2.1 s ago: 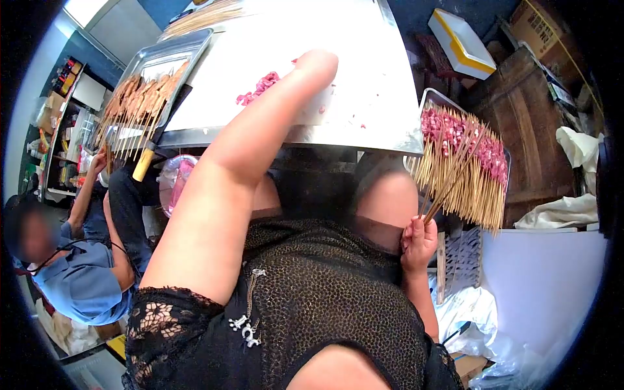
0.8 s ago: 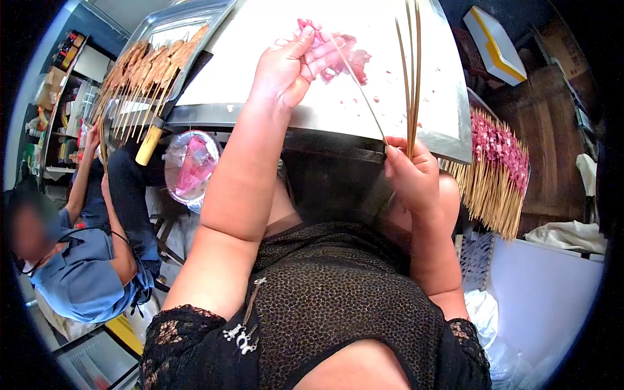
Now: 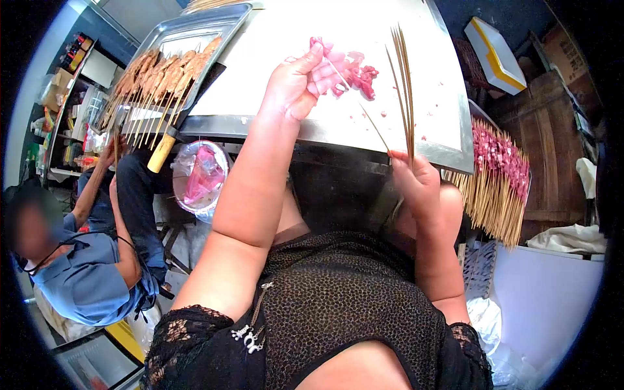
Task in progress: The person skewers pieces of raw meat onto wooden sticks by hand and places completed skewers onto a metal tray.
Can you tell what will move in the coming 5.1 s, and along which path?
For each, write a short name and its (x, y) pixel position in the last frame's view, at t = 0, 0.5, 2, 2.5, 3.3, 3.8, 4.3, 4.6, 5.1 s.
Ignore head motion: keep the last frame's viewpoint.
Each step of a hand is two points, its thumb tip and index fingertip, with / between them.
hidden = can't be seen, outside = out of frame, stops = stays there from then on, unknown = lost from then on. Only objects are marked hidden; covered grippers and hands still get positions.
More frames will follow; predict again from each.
bundle of wooden skewers: (407, 97) (406, 99) (423, 100) (449, 101) (421, 98) (422, 99) (397, 99) stops
wooden skewer: (358, 101) (365, 111) (381, 107) (402, 85) (374, 98) (373, 98) (349, 105) (348, 104) (353, 103)
piece of raw meat: (316, 44) (323, 48) (369, 74) (404, 94) (378, 107) (379, 107) (358, 116) (357, 117) (361, 114)
piece of raw meat: hidden hidden hidden hidden hidden (328, 55) (305, 49) (304, 47) (316, 52)
left hand: (316, 46)/(329, 48) (328, 49)/(338, 46) (373, 82)/(385, 88) (334, 76)/(335, 74) (315, 62)/(318, 54) (321, 71)/(327, 70) (303, 47)/(313, 48) (301, 44)/(310, 48) (310, 50)/(323, 52)
right hand: (394, 162)/(389, 154) (394, 161)/(389, 152) (397, 158)/(393, 148) (413, 150)/(409, 139) (398, 157)/(393, 146) (398, 157)/(392, 146) (386, 164)/(381, 154) stops

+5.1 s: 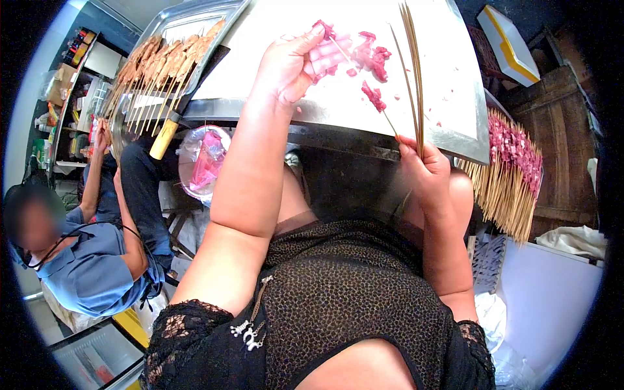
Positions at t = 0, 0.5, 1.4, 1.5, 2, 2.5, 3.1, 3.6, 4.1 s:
bundle of wooden skewers: (416, 83) (421, 81) (465, 82) (464, 82) (437, 80) (410, 81) (409, 82) (418, 79) (406, 82)
wooden skewer: (365, 85) (370, 87) (412, 67) (409, 66) (383, 77) (359, 85) (363, 86) (368, 84) (359, 83)
piece of raw meat: (373, 97) (375, 95) (415, 78) (413, 78) (389, 88) (370, 98) (372, 98) (374, 94) (368, 95)
piece of raw meat: (324, 29) (344, 37) (406, 46) (403, 46) (379, 70) (353, 74) (354, 73) (361, 69) (352, 70)
piece of raw meat: hidden hidden hidden (339, 42) (311, 26) (307, 23) (314, 23) (325, 28) (321, 25)
left hand: (318, 27)/(331, 30) (342, 36)/(363, 41) (345, 50)/(346, 46) (343, 46)/(339, 44) (302, 18)/(311, 20) (314, 25)/(313, 15) (323, 28)/(324, 19) (320, 23)/(340, 25) (314, 24)/(333, 26)
right hand: (403, 148)/(398, 137) (400, 146)/(391, 138) (428, 137)/(421, 125) (426, 137)/(420, 125) (411, 142)/(404, 132) (401, 150)/(395, 140) (402, 147)/(397, 137) (404, 147)/(399, 135) (396, 147)/(391, 137)

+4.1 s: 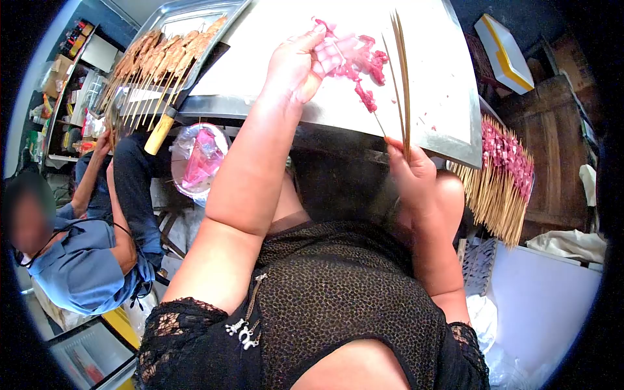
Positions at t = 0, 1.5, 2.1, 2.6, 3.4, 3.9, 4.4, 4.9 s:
bundle of wooden skewers: (404, 86) (485, 68) (417, 73) (427, 90) (411, 88) (410, 89) (410, 91) (418, 90)
wooden skewer: (358, 86) (455, 69) (450, 103) stops
piece of raw meat: (366, 97) (457, 75) (448, 97) stops
piece of raw meat: (351, 72) (449, 52) (440, 79) stops
piece of raw meat: (323, 26) (443, 32) (432, 63) stops
piece of raw meat: hidden (328, 36) (348, 30) (335, 25) (336, 30) (342, 29) (345, 37) (362, 41)
left hand: (318, 25)/(336, 29) (358, 38)/(363, 39) (349, 33)/(362, 39) (332, 29)/(346, 32) (334, 33)/(347, 35) (341, 30)/(356, 34) (337, 33)/(353, 36) (355, 40)/(375, 46)
right hand: (392, 149)/(387, 139) (466, 130)/(463, 121) (407, 134)/(398, 141) (400, 146)/(398, 135) (394, 148)/(391, 138) stops

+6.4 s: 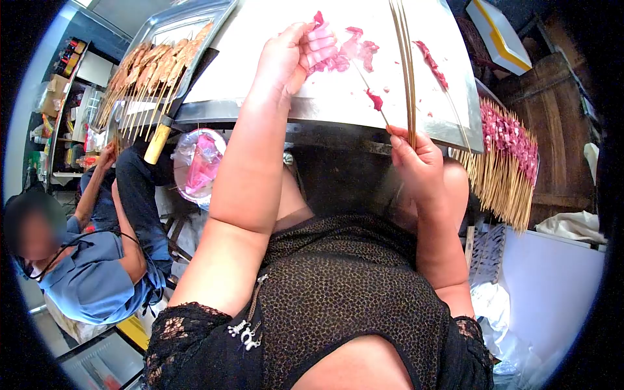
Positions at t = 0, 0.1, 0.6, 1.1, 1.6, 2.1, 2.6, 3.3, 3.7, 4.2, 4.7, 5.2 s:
piece of raw meat: (318, 19) (324, 22) (329, 25) (317, 27) (318, 25) (325, 30) (346, 35) (335, 25) (337, 30) (336, 27) (349, 37) (326, 25)
left hand: (308, 24)/(320, 26) (309, 26)/(322, 26) (331, 32)/(338, 32) (314, 24)/(334, 23) (308, 19)/(328, 23) (324, 27)/(342, 35) (348, 39)/(365, 38) (329, 30)/(339, 25) (326, 31)/(341, 28) (331, 30)/(347, 28) (356, 42)/(365, 39) (331, 30)/(341, 26)

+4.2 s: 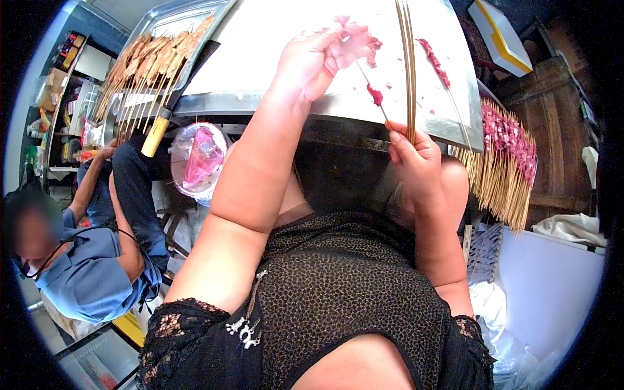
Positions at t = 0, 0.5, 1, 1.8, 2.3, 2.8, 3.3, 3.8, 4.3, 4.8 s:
bundle of wooden skewers: (409, 72) (415, 71) (406, 76) (407, 69) (404, 74) (419, 70) (413, 73) (412, 74) (415, 74) (451, 76)
wooden skewer: (366, 76) (373, 75) (363, 77) (369, 76) (361, 79) (374, 71) (369, 75) (367, 76) (372, 75) (409, 62)
piece of raw meat: (375, 95) (380, 93) (374, 98) (376, 91) (372, 97) (383, 90) (380, 96) (378, 97) (380, 96) (414, 85)
piece of raw meat: (341, 21) (355, 31) (331, 20) (341, 24) (329, 28) (354, 30) (337, 22) (339, 22) (358, 30) (410, 67)
left hand: (337, 24)/(353, 23) (362, 36)/(370, 35) (337, 24)/(347, 21) (365, 46)/(369, 36) (330, 32)/(343, 27) (341, 33)/(352, 23) (320, 22)/(343, 13) (332, 24)/(345, 20) (348, 30)/(366, 30) (391, 66)/(397, 53)
right hand: (393, 135)/(386, 124) (396, 134)/(390, 121) (392, 139)/(385, 127) (393, 134)/(387, 121) (391, 137)/(384, 125) (396, 133)/(389, 121) (396, 136)/(390, 125) (394, 137)/(388, 125) (394, 136)/(388, 124) (420, 127)/(414, 114)

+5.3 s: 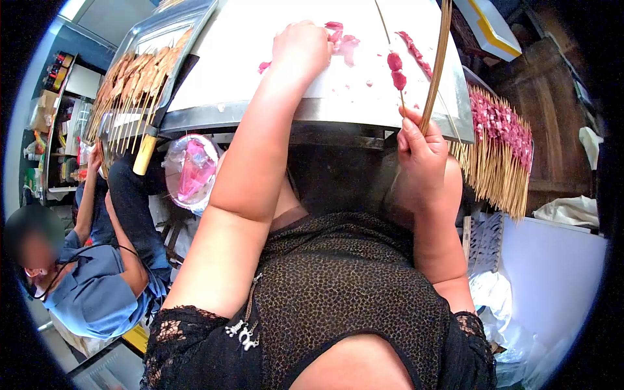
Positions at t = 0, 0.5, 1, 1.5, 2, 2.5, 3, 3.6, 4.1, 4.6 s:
bundle of wooden skewers: (440, 66) (426, 69) (389, 71) (387, 72) (393, 67) (387, 71) (390, 69) (389, 69) (392, 65) (384, 66)
wooden skewer: (393, 57) (381, 60) (345, 76) (343, 76) (350, 73) (344, 77) (346, 75) (346, 77) (350, 75) (344, 73)
piece of raw meat: (399, 80) (389, 83) (360, 98) (360, 99) (363, 94) (361, 100) (361, 99) (362, 99) (360, 90) (351, 85)
piece of raw meat: (394, 61) (383, 65) (350, 82) (350, 84) (354, 79) (351, 85) (352, 84) (351, 83) (355, 82) (347, 77)
piece of raw meat: hidden (302, 18) (292, 18) (298, 20) (312, 25) (296, 25) (309, 26) (303, 27) (326, 29) (318, 28)
left hand: (330, 42)/(321, 40) (306, 21)/(312, 26) (300, 20)/(313, 23) (300, 22)/(315, 23) (316, 28)/(335, 30) (297, 24)/(316, 26) (308, 27)/(328, 28) (302, 27)/(322, 27) (326, 36)/(346, 37) (326, 38)/(345, 41)
right hand: (406, 122)/(401, 109) (398, 125)/(391, 112) (381, 134)/(374, 123) (380, 135)/(374, 124) (379, 134)/(374, 121) (381, 136)/(376, 125) (380, 135)/(375, 123) (382, 135)/(376, 124) (377, 129)/(368, 118) (377, 135)/(370, 123)

